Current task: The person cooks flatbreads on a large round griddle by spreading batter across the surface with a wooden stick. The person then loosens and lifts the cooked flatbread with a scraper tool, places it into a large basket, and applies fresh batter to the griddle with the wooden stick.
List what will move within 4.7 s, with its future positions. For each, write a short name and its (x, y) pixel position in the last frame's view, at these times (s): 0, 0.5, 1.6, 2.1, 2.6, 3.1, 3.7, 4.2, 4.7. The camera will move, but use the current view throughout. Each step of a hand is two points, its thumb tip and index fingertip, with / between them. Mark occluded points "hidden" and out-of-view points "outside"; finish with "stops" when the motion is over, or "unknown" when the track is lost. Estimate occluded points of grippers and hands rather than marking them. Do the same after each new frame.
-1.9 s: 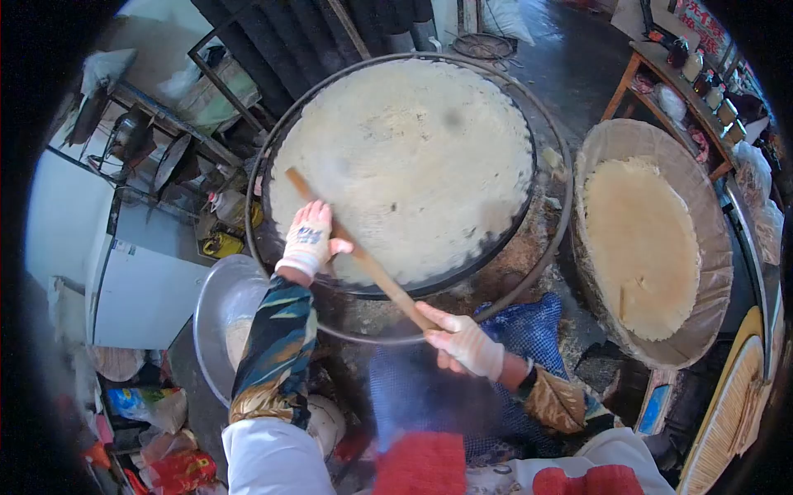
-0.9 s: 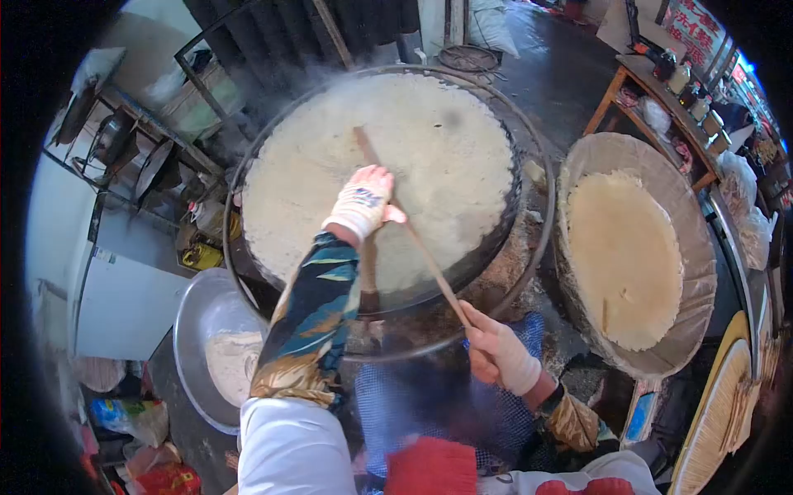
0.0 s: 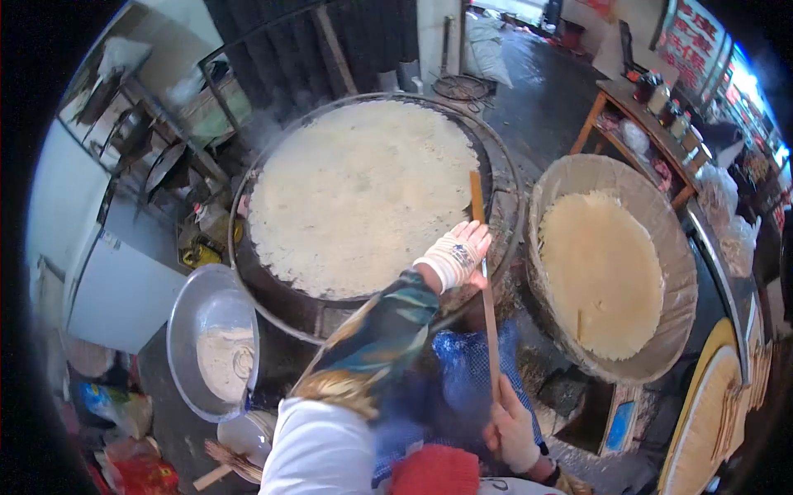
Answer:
long wide wooden spreading stick: (488, 297) (351, 275) (330, 274) (299, 304) (347, 322) (453, 301) (311, 320) (492, 255) (347, 226)
left hand: (482, 287)/(486, 235) (344, 264)/(325, 224) (321, 261)/(303, 227) (314, 345)/(300, 329) (408, 396)/(395, 367) (445, 296)/(444, 242) (303, 315)/(274, 275) (485, 248)/(493, 196) (335, 218)/(326, 183)
right hand: (498, 403)/(508, 379) (407, 351)/(399, 332) (388, 341)/(376, 326) (368, 371)/(363, 344) (434, 411)/(425, 378) (484, 406)/(479, 382) (384, 385)/(374, 352) (492, 375)/(502, 351) (391, 291)/(386, 271)

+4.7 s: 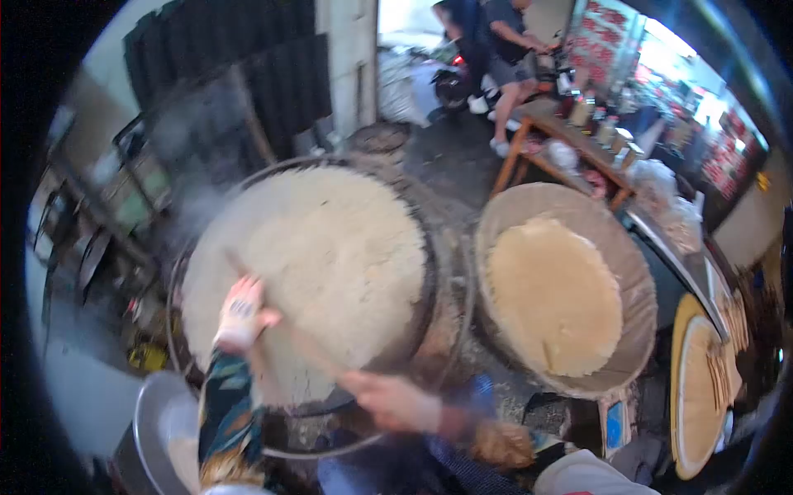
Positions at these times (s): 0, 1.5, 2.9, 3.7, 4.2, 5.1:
long wide wooden spreading stick: (295, 332) (265, 412) (323, 378) outside hidden hidden
blue scraper: (615, 423) (615, 423) (615, 423) (615, 423) (615, 423) (599, 432)
large round rotating griddle with ring rail: (313, 295) (313, 295) (308, 303) (293, 291) stops
left hand: (277, 319)/(260, 280) (246, 407)/(216, 370) (276, 458)/(256, 440) (384, 477)/(381, 452) outside/(333, 480) (373, 476)/(346, 460)
right hand: (363, 399)/(350, 375) (349, 472)/(333, 448) (426, 433)/(410, 413) outside outside (599, 443)/(615, 428)

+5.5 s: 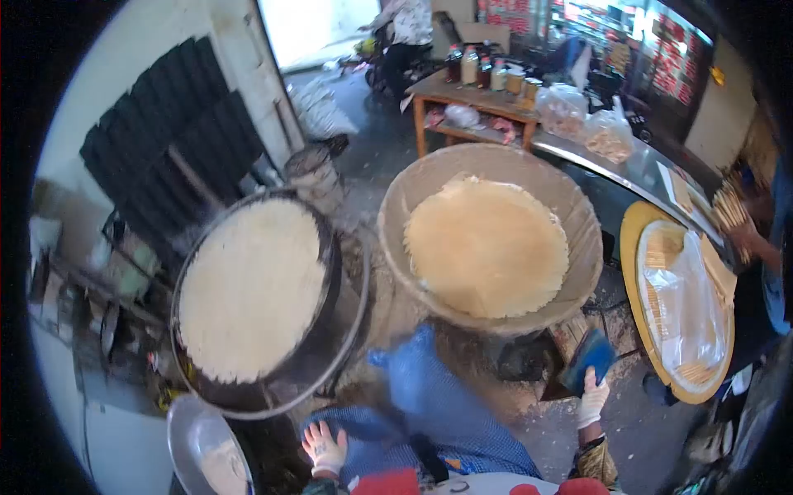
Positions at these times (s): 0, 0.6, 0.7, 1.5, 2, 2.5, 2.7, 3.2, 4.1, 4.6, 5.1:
large thin pale flatbread: (252, 291) (252, 291) (252, 291) (252, 291) (252, 291) (252, 291) (252, 291) (252, 291) (231, 294) (238, 289) (240, 289)
blue scraper: (589, 360) (257, 384) (260, 372) (254, 362) (257, 362) (257, 359) (256, 361) (256, 360) (235, 362) (237, 362) (235, 352)
large round rotating griddle with ring rail: (263, 301) (263, 301) (263, 301) (268, 308) (250, 310) (254, 311) (254, 311) (254, 311) (254, 311) (268, 304) (278, 306)
left hand: (343, 434)/(320, 423) (309, 437)/(291, 426) (304, 438)/(285, 426) (186, 395)/(182, 379) (276, 403)/(273, 404) (299, 440)/(280, 430) (300, 436)/(283, 426) unknown
right hand: (585, 373)/(589, 364) (266, 373)/(254, 368) (266, 364)/(258, 361) (254, 352)/(253, 350) (257, 352)/(256, 350) (257, 347)/(257, 346) (256, 349)/(256, 348) (256, 348)/(256, 346) (246, 355)/(239, 352) (249, 352)/(244, 352) (250, 348)/(248, 348)

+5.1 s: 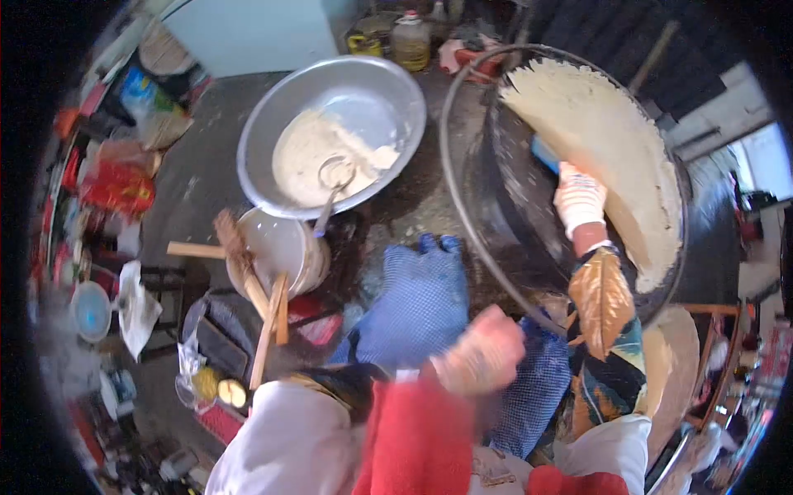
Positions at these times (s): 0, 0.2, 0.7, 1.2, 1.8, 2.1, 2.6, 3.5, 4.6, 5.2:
large thin pale flatbread: (607, 148) (608, 154) (625, 148) (636, 154) (637, 159) (645, 154) (629, 160) (639, 166) (650, 211) (650, 211)
blue scraper: (548, 155) (544, 150) (552, 131) (560, 112) (583, 110) (599, 122) (577, 250) hidden outside outside
left hand: (506, 362)/(508, 348) (467, 313)/(465, 274) (474, 301)/(471, 261) (470, 299)/(469, 260) (467, 299)/(465, 260) (462, 298)/(461, 259) (469, 298)/(471, 260) (467, 297)/(470, 261) (480, 316)/(483, 286) (526, 352)/(558, 326)
right hand: (566, 181)/(561, 175) (563, 179)/(559, 171) (563, 158)/(562, 150) (566, 141)/(565, 134) (584, 142)/(585, 135) (593, 147)/(595, 140) (591, 268)/(592, 247) (616, 182)/(618, 171) outside outside

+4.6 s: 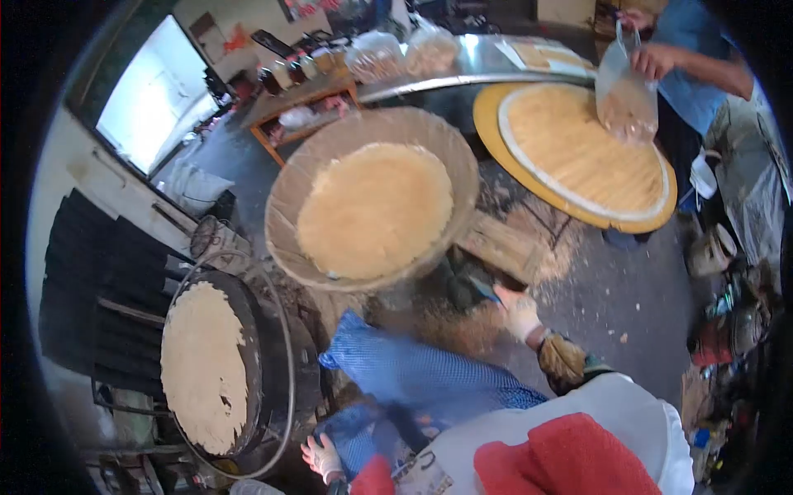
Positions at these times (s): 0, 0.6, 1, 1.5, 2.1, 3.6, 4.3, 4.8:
large thin pale flatbread: (204, 366) (204, 366) (210, 371) (223, 367) (286, 295) (341, 239) stops
blue scraper: (486, 290) (485, 249) (468, 265) stops
left hand: (325, 437)/(310, 438) (304, 435)/(276, 430) (207, 424)/(187, 423) (234, 392)/(218, 396) (331, 446)/(307, 442) (342, 450)/(326, 448) outside outside
right hand: (501, 304)/(498, 287) (488, 271)/(494, 252) (446, 305)/(443, 289) (269, 342)/(277, 351) (293, 205)/(296, 202) (331, 277)/(327, 270) outside (273, 493)/(290, 493)

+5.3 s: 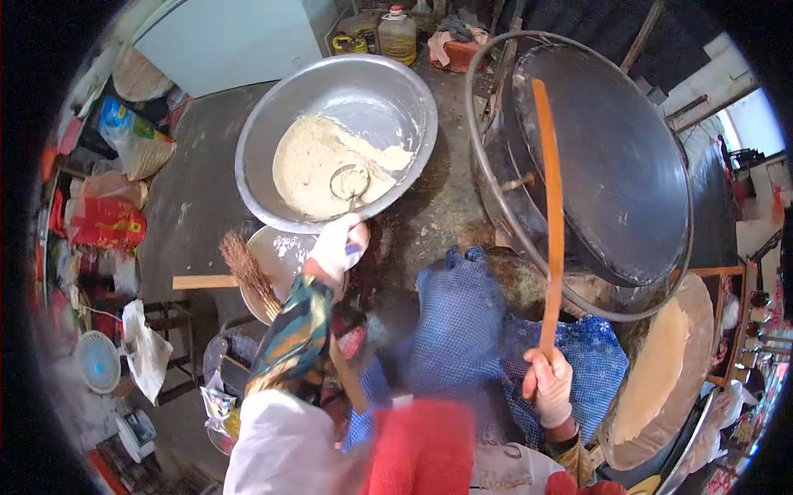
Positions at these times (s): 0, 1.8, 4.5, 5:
slim orange wooden spreading stick: (554, 223) (678, 341) (641, 279) (656, 277)
metal ladle with blue handle: (352, 197) (324, 200) hidden (426, 292)
left hand: (355, 215)/(355, 220) (303, 272)/(306, 284) (388, 212)/(390, 188) (573, 328)/(587, 300)
right hand: (539, 352)/(530, 358) (648, 333)/(643, 339) (617, 327)/(613, 328) (624, 324)/(621, 324)

